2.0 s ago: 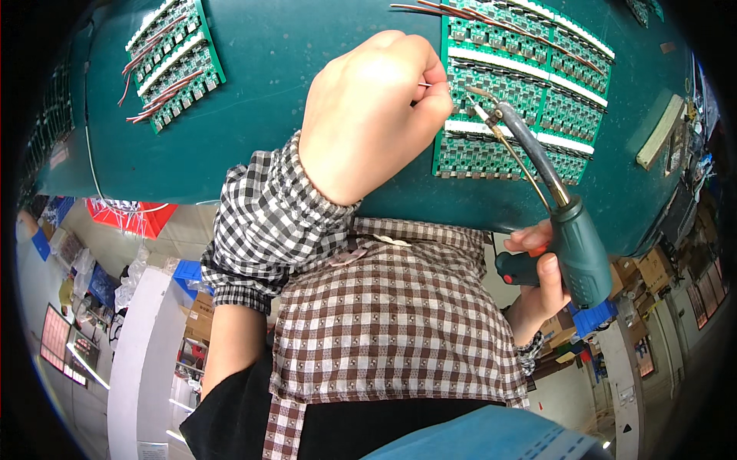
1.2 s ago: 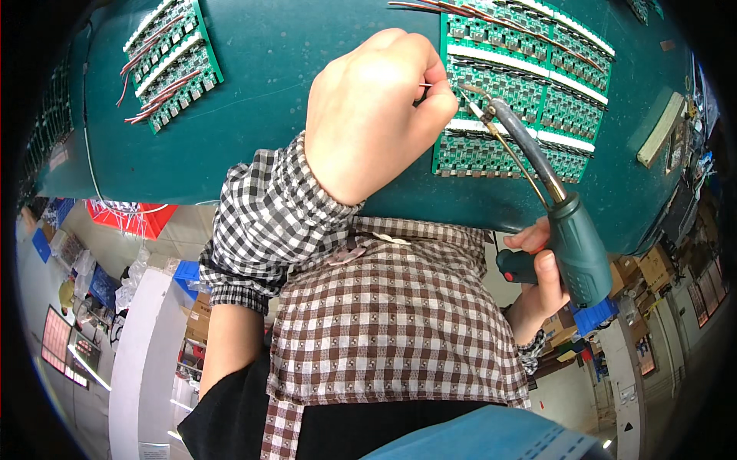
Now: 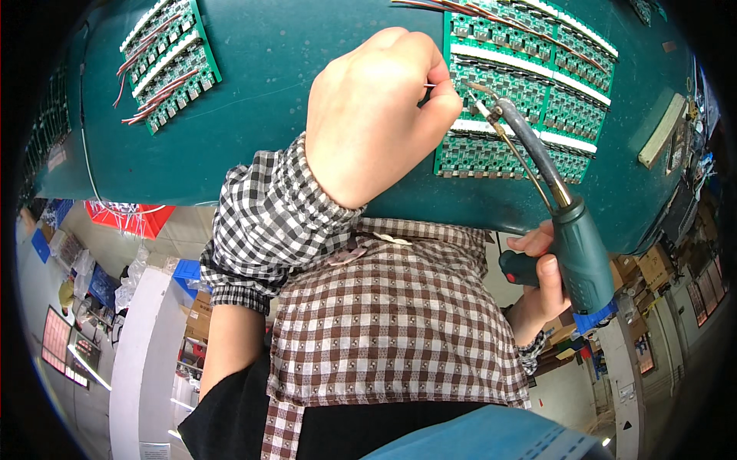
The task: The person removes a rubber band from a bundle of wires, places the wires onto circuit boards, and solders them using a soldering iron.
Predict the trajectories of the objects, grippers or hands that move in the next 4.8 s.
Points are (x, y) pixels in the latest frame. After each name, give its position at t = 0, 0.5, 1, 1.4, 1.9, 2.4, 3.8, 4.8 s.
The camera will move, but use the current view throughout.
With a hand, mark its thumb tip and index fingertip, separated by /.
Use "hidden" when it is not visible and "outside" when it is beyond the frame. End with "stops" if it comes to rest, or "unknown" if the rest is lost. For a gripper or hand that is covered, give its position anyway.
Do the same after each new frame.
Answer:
green soldering gun: (572, 223) (573, 227) (565, 224) (562, 229) (583, 225) (598, 187) (562, 219) (562, 221)
left hand: (432, 82)/(427, 79) (434, 90)/(429, 82) (436, 87)/(430, 80) (438, 94)/(427, 88) (434, 76)/(426, 72) (441, 106)/(432, 99) (437, 89)/(427, 87) (439, 91)/(428, 85)
right hand: (545, 260)/(554, 213) (546, 259)/(553, 213) (539, 259)/(545, 218) (536, 263)/(548, 217) (558, 257)/(564, 207) (590, 212)/(578, 186) (537, 252)/(545, 210) (534, 255)/(543, 210)

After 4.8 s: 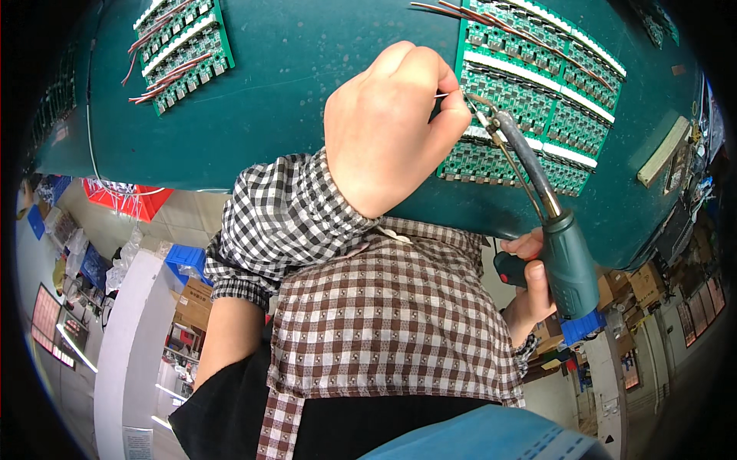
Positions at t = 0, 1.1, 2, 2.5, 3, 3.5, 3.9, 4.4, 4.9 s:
green soldering gun: (561, 236) (565, 240) (597, 233) (612, 230) (611, 233) (603, 239) (603, 238) (595, 239) (583, 236)
short red, white and black wire: hidden hidden hidden outside (454, 55) (453, 88) (454, 86) (456, 84) (450, 81)
left hand: (449, 96)/(438, 89) (450, 97)/(439, 88) outside outside (446, 59)/(448, 42) (442, 86)/(446, 79) (442, 88)/(444, 79) (458, 87)/(452, 79) (460, 83)/(450, 72)

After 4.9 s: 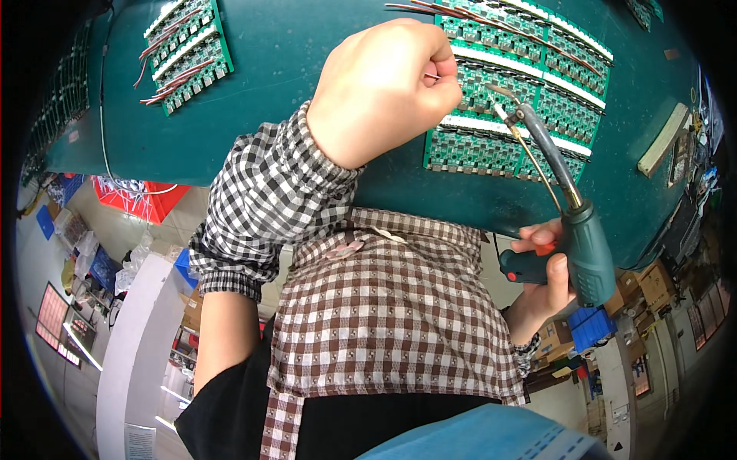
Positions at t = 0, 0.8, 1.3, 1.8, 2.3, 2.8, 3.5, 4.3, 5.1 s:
green soldering gun: (579, 225) (567, 222) (564, 220) (561, 219) (560, 218) (566, 221) stops
right hand: (557, 261)/(555, 219) (542, 254)/(550, 213) (536, 251)/(546, 212) (535, 250)/(546, 211) (531, 248)/(543, 213) (539, 252)/(545, 220) stops

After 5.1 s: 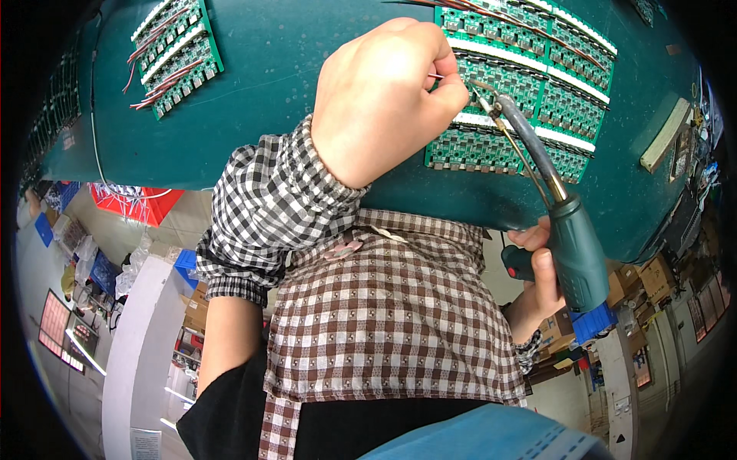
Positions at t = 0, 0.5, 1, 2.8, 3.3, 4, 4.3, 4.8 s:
green soldering gun: (567, 221) (568, 223) (567, 224) (565, 220) (567, 224) (612, 212) (618, 215) (619, 212)
right hand: (539, 254)/(552, 213) (540, 252)/(549, 214) (540, 255)/(551, 217) (537, 251)/(551, 213) (541, 254)/(550, 218) (595, 244)/(584, 204) (603, 246)/(593, 208) unknown

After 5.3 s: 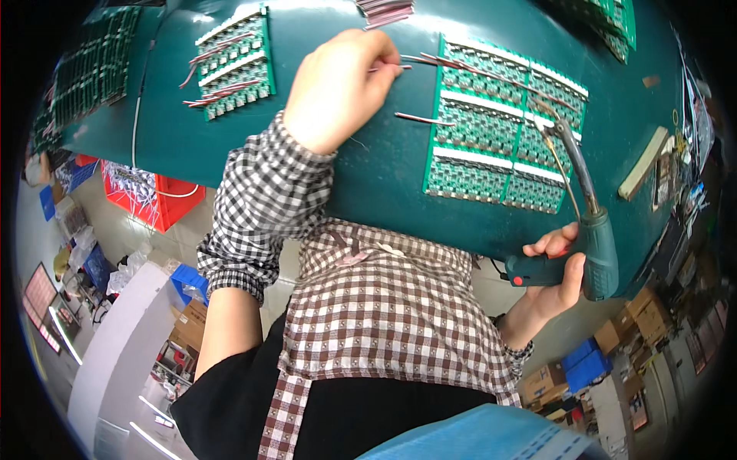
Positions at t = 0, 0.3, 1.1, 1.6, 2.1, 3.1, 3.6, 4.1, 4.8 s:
green soldering gun: (594, 228) (591, 235) (579, 238) (571, 240) (567, 239) (552, 237) (549, 236) (555, 238) (553, 241)
short red, white and black wire: (389, 68) (440, 126) (454, 121) stops
left hand: (389, 67)/(385, 59) (452, 125)/(449, 118) (453, 118)/(451, 114) (450, 120)/(448, 116) (455, 121)/(453, 117) stops
right hand: (582, 259)/(569, 225) (580, 267)/(568, 234) (565, 269)/(561, 230) (555, 270)/(550, 236) (549, 269)/(546, 241) (531, 263)/(539, 233) stops

